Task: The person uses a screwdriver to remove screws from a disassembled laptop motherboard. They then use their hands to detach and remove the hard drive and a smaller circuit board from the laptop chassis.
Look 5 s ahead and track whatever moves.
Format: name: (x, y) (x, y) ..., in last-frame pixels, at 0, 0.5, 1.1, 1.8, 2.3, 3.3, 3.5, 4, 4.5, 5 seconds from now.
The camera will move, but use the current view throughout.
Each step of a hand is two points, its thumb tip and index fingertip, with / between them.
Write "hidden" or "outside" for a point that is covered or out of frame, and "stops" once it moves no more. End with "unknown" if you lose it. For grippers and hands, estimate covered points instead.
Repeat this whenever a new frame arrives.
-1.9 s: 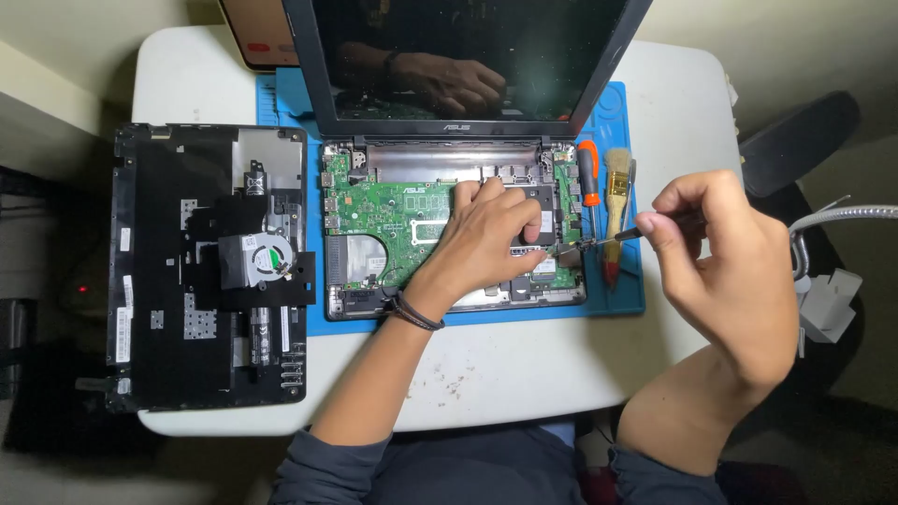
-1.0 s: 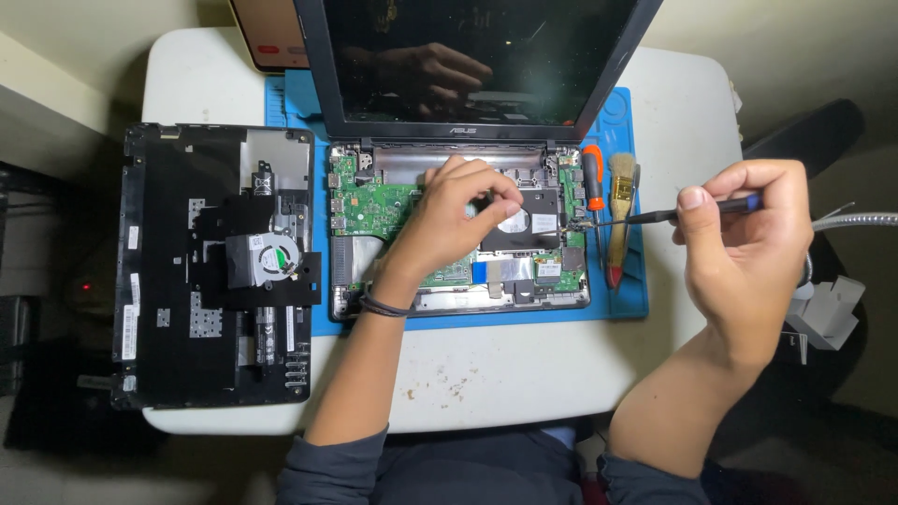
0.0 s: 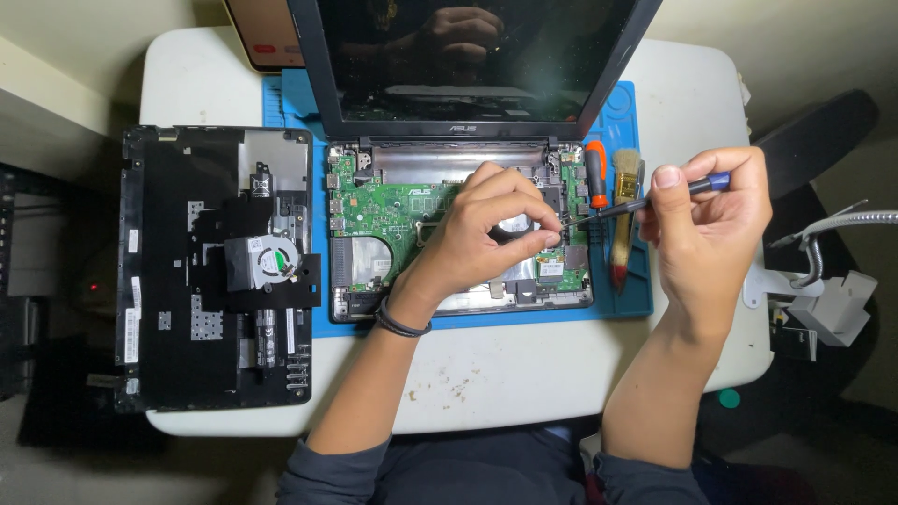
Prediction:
black precision screwdriver with blue cap: (643, 203) (662, 213) (677, 225) (679, 223) (660, 225) (635, 240) (636, 228) (634, 236) (636, 237) (643, 233)
small wireless circuit card with white label: (550, 267) (550, 267) (552, 265) hidden hidden hidden (476, 207) (476, 207) hidden hidden
left hand: (558, 235)/(554, 232) (567, 244)/(565, 234) (553, 264)/(548, 259) (542, 239)/(542, 248) (476, 206)/(471, 210) (507, 207)/(510, 198) (576, 230)/(598, 217) (619, 263)/(627, 234) (557, 222)/(551, 222) (523, 225)/(528, 229)
right hand: (664, 162)/(690, 179) (690, 173)/(712, 179) (722, 168)/(738, 186) (728, 174)/(743, 188) (699, 180)/(717, 194) (643, 245)/(628, 238) (637, 214)/(651, 209) (633, 229)/(652, 226) (654, 236)/(653, 230) (652, 229)/(668, 216)

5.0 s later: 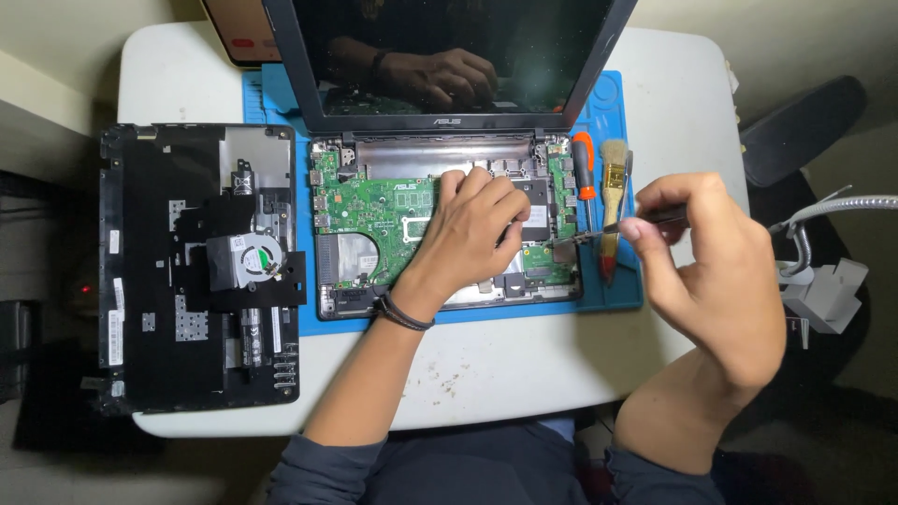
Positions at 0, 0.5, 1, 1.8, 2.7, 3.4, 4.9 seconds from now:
left hand: (509, 219)/(514, 224) (510, 220)/(515, 222) (511, 219)/(515, 224) (528, 240)/(537, 229) (526, 239)/(537, 231) (528, 240)/(539, 233) (568, 248)/(559, 251)
right hand: (637, 221)/(652, 208) (637, 207)/(665, 221) (651, 229)/(654, 220) (661, 203)/(683, 210) (642, 198)/(672, 212) (664, 228)/(674, 222) (647, 198)/(687, 203)

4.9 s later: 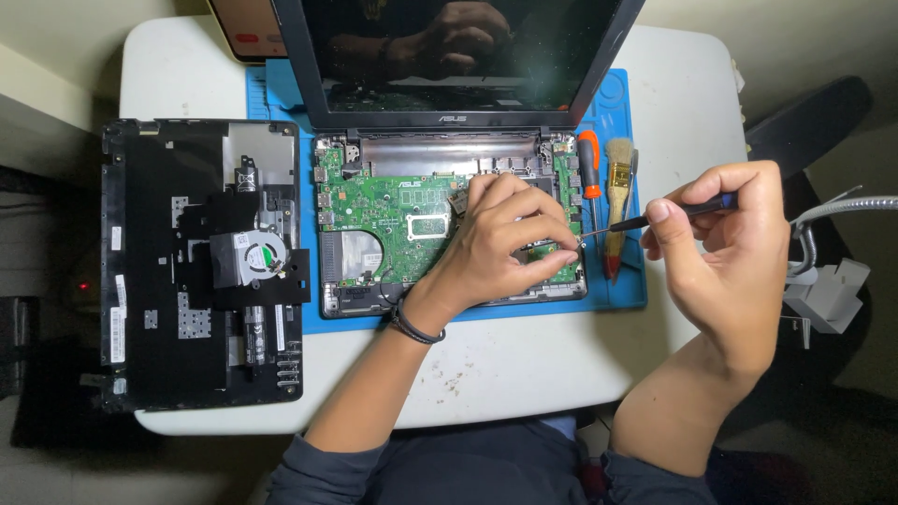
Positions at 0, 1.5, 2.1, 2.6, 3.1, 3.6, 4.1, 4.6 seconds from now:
black precision screwdriver with blue cap: (650, 219) (663, 240) (643, 234) (635, 244) (660, 237) (651, 242) (651, 229) (657, 231)
left hand: (576, 247)/(567, 250) (554, 234)/(559, 239) (574, 245)/(585, 239) (626, 252)/(620, 259) (644, 251)/(653, 246) (646, 258)/(611, 246) (632, 252)/(644, 220) (639, 250)/(638, 230)
right hand: (658, 197)/(698, 202) (683, 216)/(712, 222) (641, 221)/(683, 200) (645, 238)/(678, 233) (688, 240)/(705, 227) (676, 250)/(682, 229) (678, 231)/(702, 196) (696, 227)/(708, 188)

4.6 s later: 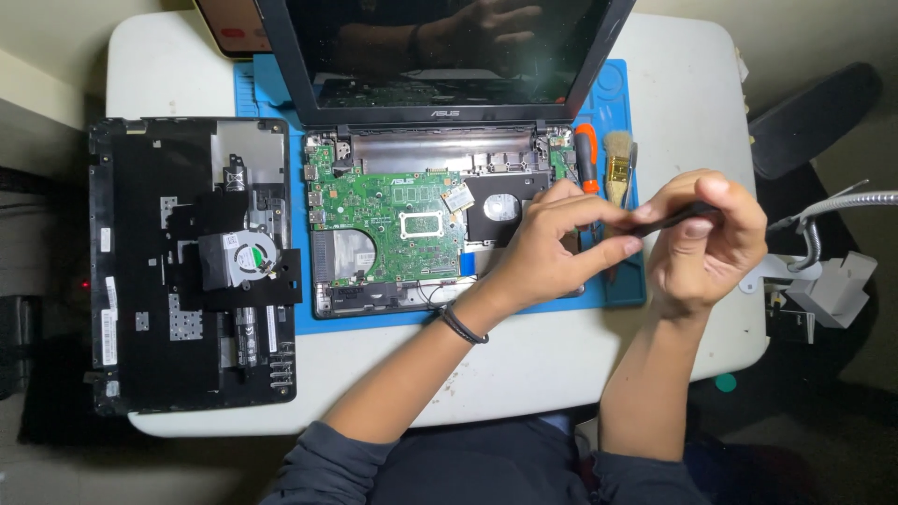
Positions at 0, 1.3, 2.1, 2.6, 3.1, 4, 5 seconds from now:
black precision screwdriver with blue cap: (652, 226) (656, 218) (690, 214) (670, 203) (649, 207) (633, 223) (626, 235)
left hand: (635, 245)/(633, 225) (506, 202)/(505, 208) (530, 233)/(537, 226) (540, 221)/(540, 213) (562, 237)/(558, 232) (537, 236)/(540, 227) (507, 260)/(524, 283)
right hand: (692, 222)/(705, 181) (674, 194)/(728, 161) (744, 194)/(801, 159) (728, 182)/(782, 152) (678, 198)/(723, 169) (659, 219)/(697, 196) (662, 222)/(683, 205)

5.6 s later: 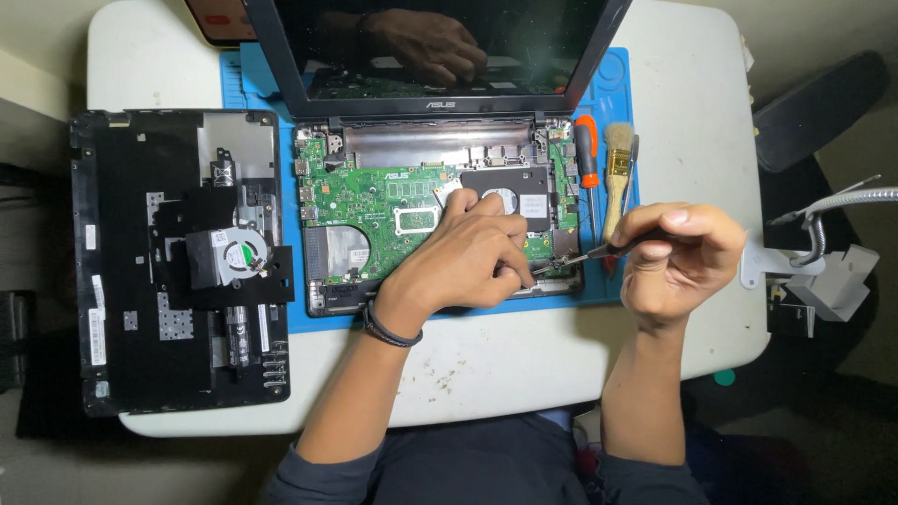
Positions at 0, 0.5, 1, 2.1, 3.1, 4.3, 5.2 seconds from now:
black precision screwdriver with blue cap: (622, 247) (620, 246) (616, 254) (607, 260) (609, 250) (614, 232) (618, 236)
left hand: (504, 261)/(530, 290) (504, 262)/(530, 291) (509, 262)/(533, 291) (609, 274)/(588, 262) (600, 267)/(586, 255) (510, 230)/(535, 240) (520, 271)/(520, 259)
right hand: (653, 238)/(675, 224) (658, 239)/(679, 225) (650, 252)/(670, 242) (606, 279)/(628, 260) (628, 266)/(634, 239) (629, 214)/(672, 178) (649, 223)/(680, 195)

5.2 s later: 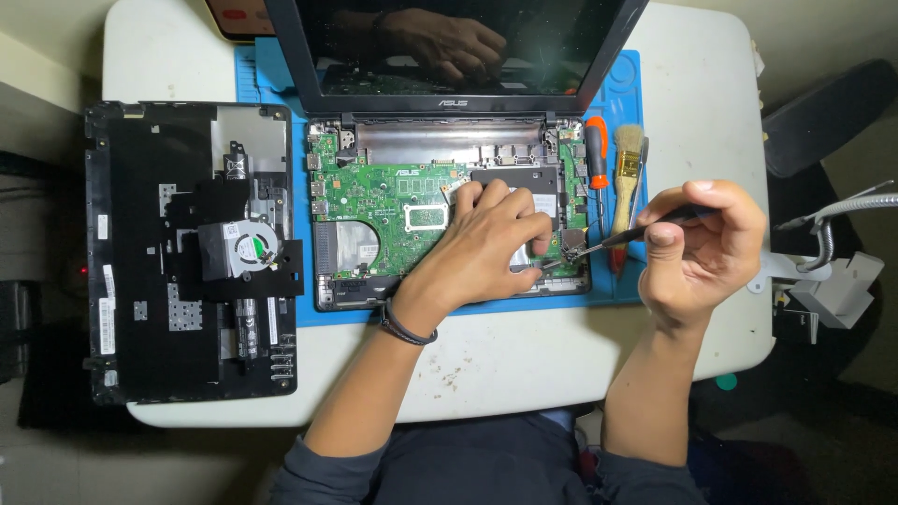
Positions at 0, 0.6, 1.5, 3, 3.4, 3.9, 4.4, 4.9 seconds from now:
black precision screwdriver with blue cap: (631, 233) (635, 241) (620, 256) (618, 249) (617, 250) (639, 241) (680, 223) (677, 212)
left hand: (529, 268)/(531, 255) (530, 276)/(533, 250) (528, 277)/(532, 254) (525, 273)/(530, 254) (524, 273)/(530, 254) (530, 273)/(529, 257) (540, 261)/(526, 257) (539, 238)/(529, 245)
right hand: (663, 220)/(694, 192) (669, 235)/(702, 206) (641, 256)/(664, 227) (629, 253)/(659, 223) (617, 254)/(656, 221) (689, 233)/(715, 198) (743, 207)/(785, 181) (741, 193)/(788, 167)

